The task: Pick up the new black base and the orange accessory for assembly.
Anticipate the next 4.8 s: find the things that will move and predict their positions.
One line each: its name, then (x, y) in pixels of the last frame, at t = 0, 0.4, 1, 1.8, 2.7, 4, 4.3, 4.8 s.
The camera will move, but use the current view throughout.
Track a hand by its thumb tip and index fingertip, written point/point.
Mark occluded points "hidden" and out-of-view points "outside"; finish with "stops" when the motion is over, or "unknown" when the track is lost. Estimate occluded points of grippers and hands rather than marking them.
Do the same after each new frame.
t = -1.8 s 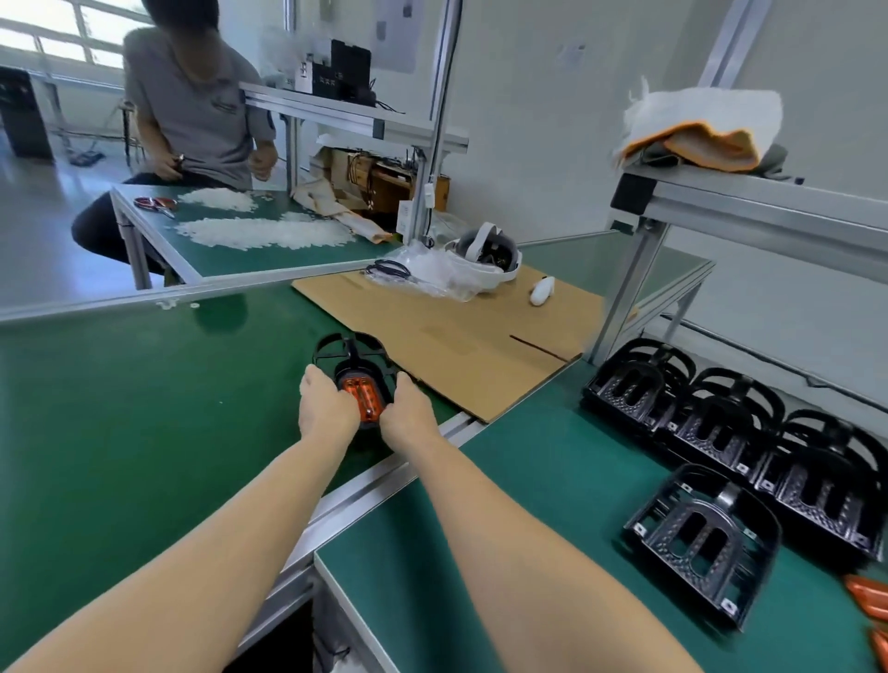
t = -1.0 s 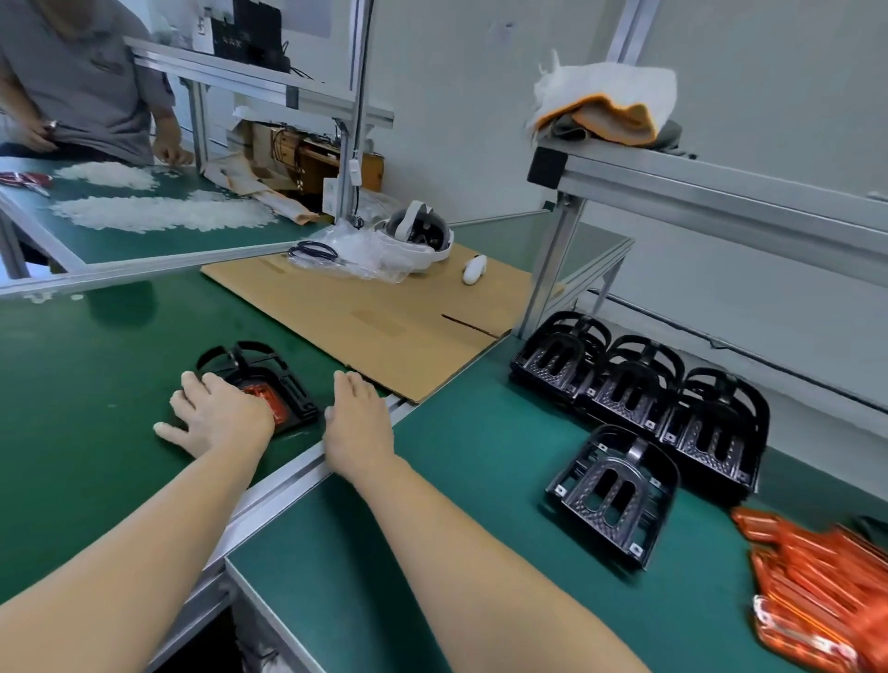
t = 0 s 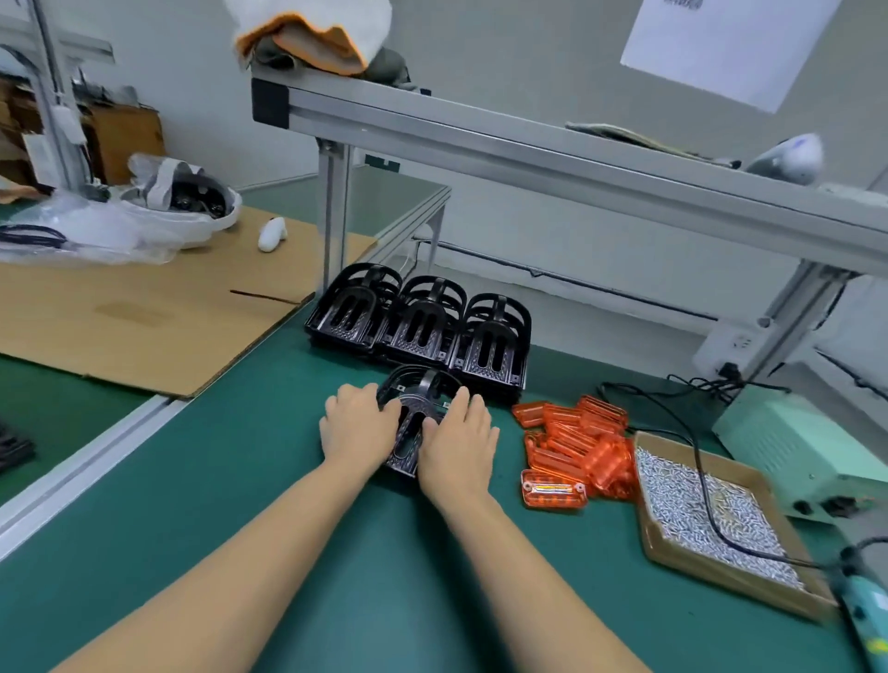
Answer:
black plastic pedal base: (412, 416) (421, 420) (415, 439) (446, 509) (408, 479) (503, 484) (491, 508) (506, 517)
orange reflector: (608, 462) (608, 462) (608, 462) (608, 462) (608, 462) (580, 461) (542, 491) (526, 525)
left hand: (390, 396)/(378, 410) (391, 400)/(389, 392) (396, 385)/(402, 393) (412, 455)/(412, 455) (371, 434)/(368, 432) (476, 431)/(484, 421) (447, 448)/(459, 438) (426, 482)/(459, 437)
right hand: (432, 415)/(468, 383) (436, 427)/(468, 393) (516, 446)/(509, 402) (548, 496)/(536, 469) (585, 530)/(581, 528) (585, 467)/(590, 477) (553, 510)/(552, 513) (537, 546)/(533, 536)

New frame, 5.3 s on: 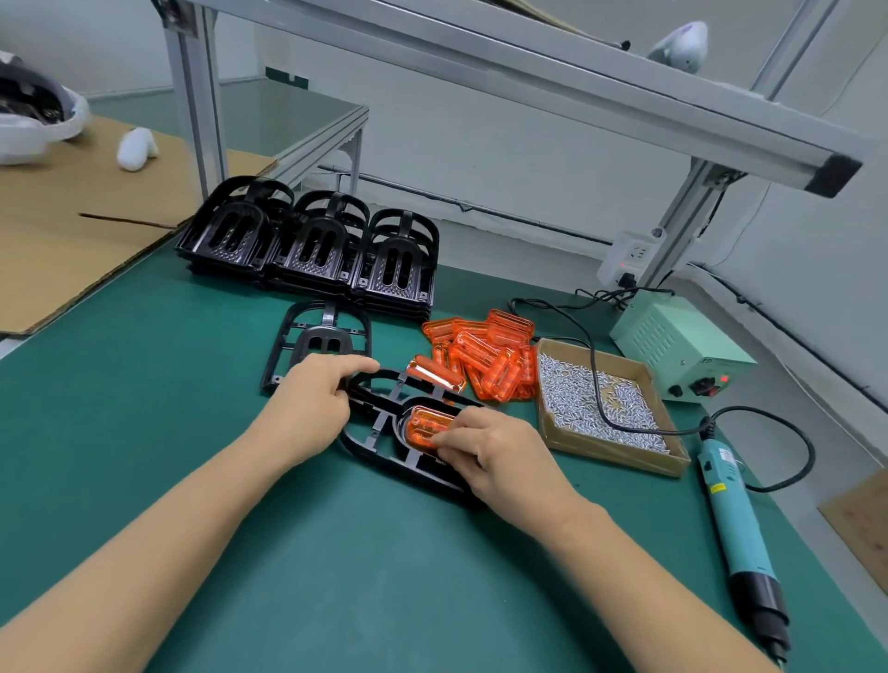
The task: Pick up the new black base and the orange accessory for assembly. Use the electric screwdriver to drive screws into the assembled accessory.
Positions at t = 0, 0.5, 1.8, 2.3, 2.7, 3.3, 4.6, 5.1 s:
black plastic pedal base: (413, 432) (423, 450) (432, 461) (413, 456) (405, 455) (405, 455) (401, 447) (413, 455)
black plastic pedal base: (319, 344) (319, 344) (319, 344) (319, 344) (337, 349) (282, 328) (274, 340) (274, 340)
orange reflector: (431, 430) (439, 439) (462, 380) (462, 441) (440, 451) (438, 455) (433, 445) (433, 445)
left hand: (329, 388)/(380, 355) (406, 414)/(439, 410) (439, 395)/(453, 374) (393, 465)/(413, 433) (299, 420)/(359, 386) (326, 390)/(336, 367) (386, 476)/(391, 402) (458, 413)/(457, 416)
right hand: (438, 446)/(428, 438) (465, 433)/(456, 423) (469, 388)/(476, 390) (454, 422)/(447, 417) (434, 428)/(425, 422) (438, 431)/(434, 427) (473, 422)/(473, 394) (715, 495)/(772, 499)

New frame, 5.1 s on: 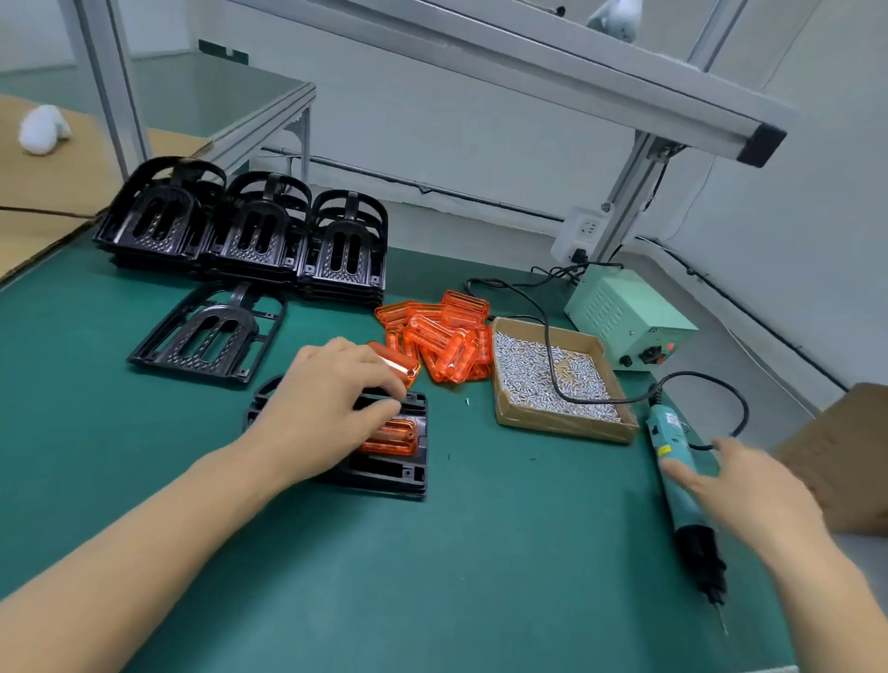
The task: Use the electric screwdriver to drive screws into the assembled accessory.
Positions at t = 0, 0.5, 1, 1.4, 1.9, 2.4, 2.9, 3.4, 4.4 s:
teal electric screwdriver: (683, 493) (705, 486) (742, 378) (670, 323) (593, 259) (588, 265) (593, 276) (591, 293) (522, 306)
small silver screw: (466, 401) (453, 394) (439, 386) (428, 381) (408, 367) (411, 369) (412, 368) (412, 371) (417, 426)
left hand: (407, 397)/(408, 400) (470, 388)/(463, 385) (480, 379)/(485, 386) (429, 393)/(435, 378) (396, 375)/(411, 367) (400, 379)/(419, 370) (401, 377)/(417, 367) (405, 379)/(414, 368) (402, 488)/(420, 436)
right hand: (662, 457)/(713, 456) (666, 479)/(682, 497) (700, 363)/(691, 340) (665, 281)/(657, 278) (592, 231)/(609, 233) (586, 234)/(608, 232) (588, 240)/(610, 240) (574, 256)/(598, 258) (471, 309)/(488, 295)

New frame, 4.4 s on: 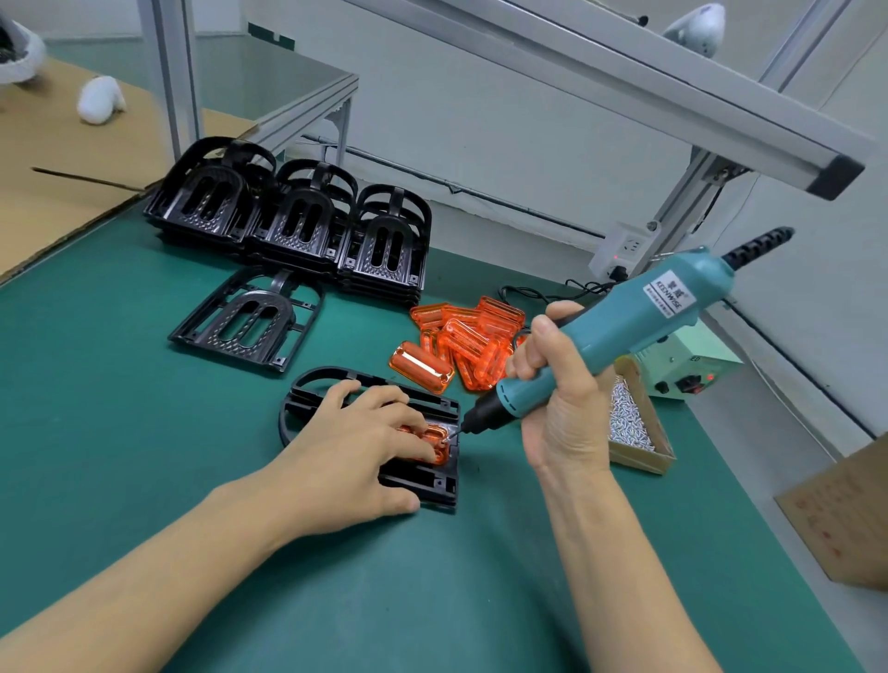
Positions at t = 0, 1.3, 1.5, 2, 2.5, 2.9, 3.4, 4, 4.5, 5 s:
black plastic pedal base: (377, 437) (378, 436) (379, 433) (405, 432) stops
teal electric screwdriver: (610, 333) (579, 322) (674, 333) (835, 345) (846, 371) (865, 376) (871, 383) (778, 339) (760, 335) (722, 337)
small silver screw: hidden hidden hidden hidden hidden hidden (569, 379) (497, 374) (484, 374) (461, 379)
left hand: (432, 499)/(452, 446) (429, 499)/(450, 449) (432, 495)/(450, 447) (563, 380)/(569, 385) (545, 383)/(561, 390) (551, 382)/(552, 395) (565, 371)/(568, 374) (489, 388)/(474, 365) (480, 389)/(469, 373) (458, 391)/(452, 369)
right hand: (525, 323)/(545, 310) (500, 323)/(510, 297) (596, 312)/(612, 300) (739, 303)/(775, 306) (750, 327)/(778, 336) (762, 332)/(792, 342) (781, 321)/(811, 335) (764, 277)/(760, 290) (734, 272)/(753, 283) (679, 283)/(694, 291)

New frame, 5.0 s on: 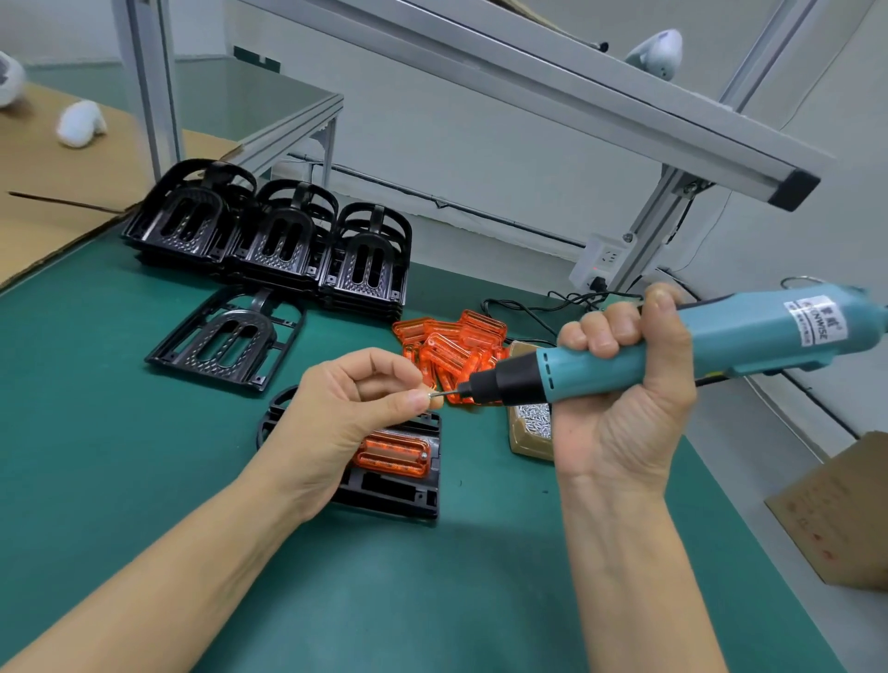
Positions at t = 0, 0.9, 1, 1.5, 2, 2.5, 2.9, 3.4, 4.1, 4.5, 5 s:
teal electric screwdriver: (680, 347) (516, 331) (510, 328) (494, 324) (541, 309) (564, 311) (577, 310) (536, 320) (483, 305) (470, 297) (451, 293)
small silver screw: (434, 394) (375, 433) (374, 433) (369, 434) (370, 422) (383, 408) (386, 398) (376, 435) (363, 439) (363, 441) (359, 444)
left hand: (431, 406)/(426, 384) (367, 500)/(370, 394) (363, 501)/(370, 394) (373, 505)/(373, 409) (367, 428)/(388, 397) (365, 413)/(375, 407) (369, 403)/(380, 394) (359, 508)/(369, 381) (362, 499)/(365, 391) stops
right hand: (638, 295)/(652, 303) (448, 312)/(465, 307) (440, 312)/(458, 306) (428, 311)/(445, 307) (471, 291)/(486, 286) (515, 277)/(532, 280) (533, 275)/(549, 274) (468, 306)/(484, 298) (408, 303)/(420, 293) (395, 303)/(405, 295) (374, 300)/(393, 289)

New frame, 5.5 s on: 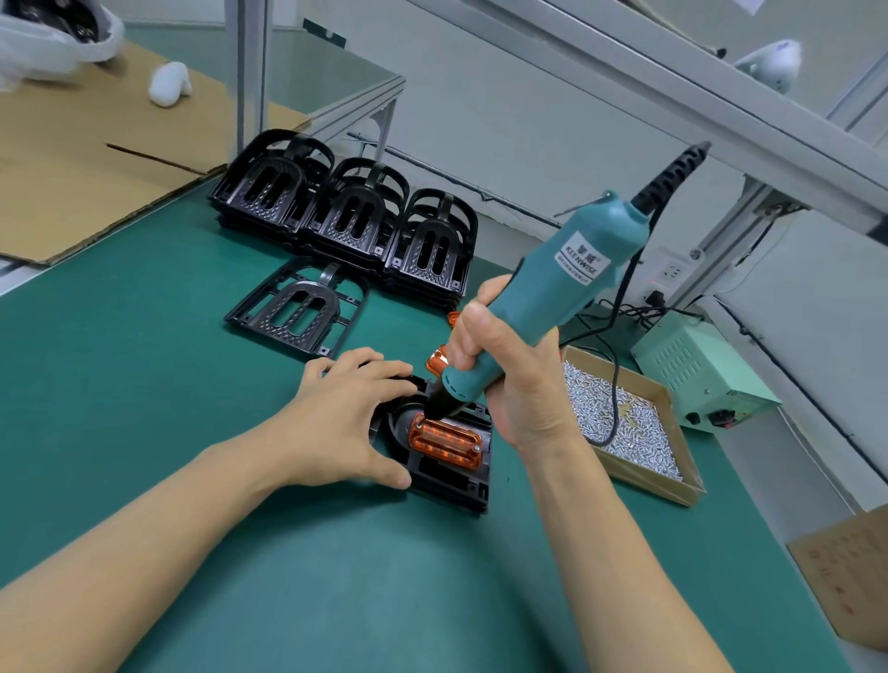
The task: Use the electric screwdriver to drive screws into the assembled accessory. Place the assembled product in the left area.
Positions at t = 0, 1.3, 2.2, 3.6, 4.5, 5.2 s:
black plastic pedal base: (419, 444) (434, 442) (424, 434) (466, 349) (455, 328) (313, 272)
orange reflector: (447, 443) (447, 443) (447, 443) (457, 373) (439, 349) (313, 304)
teal electric screwdriver: (541, 298) (642, 483) (638, 532) (664, 557) stops
small silver screw: (476, 450) (476, 450) (476, 450) (461, 402) (439, 376) (311, 333)
small silver screw: (419, 430) (422, 431) (422, 431) (466, 339) (453, 320) (314, 267)
left hand: (418, 482)/(427, 377) (412, 490)/(430, 370) (378, 483)/(417, 355) (436, 363)/(448, 318) (429, 331)/(449, 296) (281, 288)/(244, 224)
right hand: (459, 307)/(479, 306) (598, 486)/(638, 501) (581, 523)/(608, 470) (489, 390)/(511, 335) (469, 363)/(492, 312) (351, 315)/(375, 259)

